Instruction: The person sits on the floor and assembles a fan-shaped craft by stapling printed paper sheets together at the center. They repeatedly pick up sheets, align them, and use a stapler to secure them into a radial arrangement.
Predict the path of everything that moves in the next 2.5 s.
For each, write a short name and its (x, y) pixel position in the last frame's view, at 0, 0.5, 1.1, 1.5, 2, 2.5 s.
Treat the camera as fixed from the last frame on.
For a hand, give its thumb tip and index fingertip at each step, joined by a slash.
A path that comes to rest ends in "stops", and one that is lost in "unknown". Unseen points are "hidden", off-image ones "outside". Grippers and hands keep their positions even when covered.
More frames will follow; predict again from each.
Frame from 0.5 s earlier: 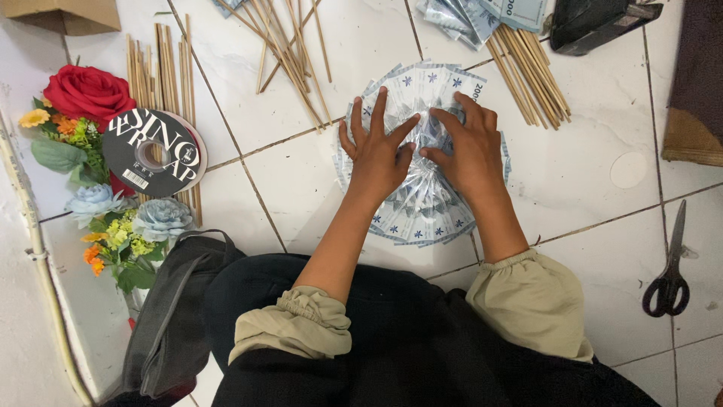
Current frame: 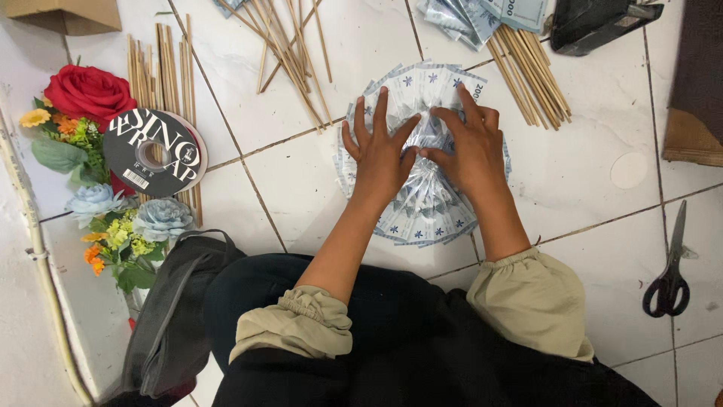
small piece of clear tape: hidden hidden hidden (632, 37) (546, 102) (416, 145)
left hand: (414, 150)/(417, 119) (414, 151)/(427, 128) (410, 150)/(431, 129) (411, 150)/(430, 129) (410, 152)/(430, 129) (416, 151)/(424, 126)
right hand: (424, 152)/(435, 114) (457, 111)/(471, 86) outside (632, 35)/(635, 47) (542, 101)/(546, 100) (417, 145)/(420, 141)

